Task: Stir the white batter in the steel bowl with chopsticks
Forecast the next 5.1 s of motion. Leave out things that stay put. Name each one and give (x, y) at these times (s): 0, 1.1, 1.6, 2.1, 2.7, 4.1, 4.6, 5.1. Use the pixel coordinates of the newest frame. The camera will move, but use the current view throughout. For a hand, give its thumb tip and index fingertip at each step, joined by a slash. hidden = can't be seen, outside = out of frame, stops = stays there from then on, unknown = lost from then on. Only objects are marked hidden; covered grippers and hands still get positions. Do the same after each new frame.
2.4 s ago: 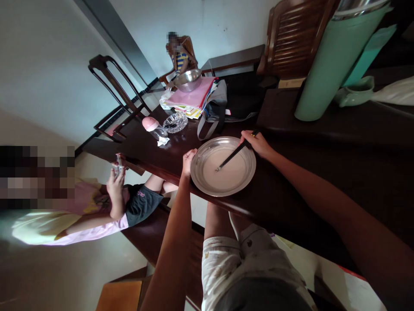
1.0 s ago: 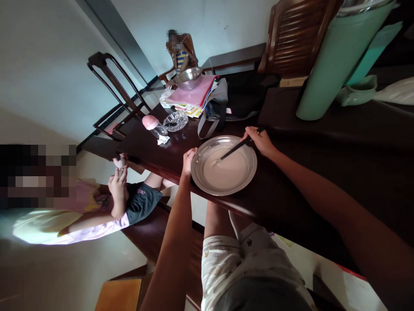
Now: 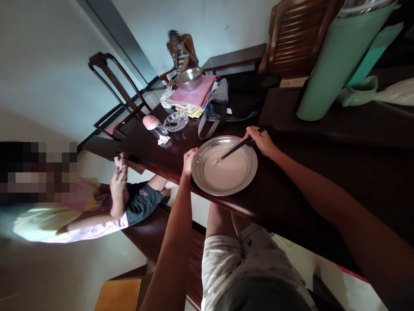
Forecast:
pair of black chopsticks: (239, 146) (246, 147) (240, 149) (247, 147) (240, 149) (240, 150) (248, 146) (238, 152)
right hand: (247, 128)/(246, 140) (250, 125)/(249, 139) (248, 126)/(247, 140) (254, 122)/(251, 132) (251, 125)/(246, 135) (250, 125)/(248, 137) (252, 123)/(250, 137) (246, 128)/(246, 140)

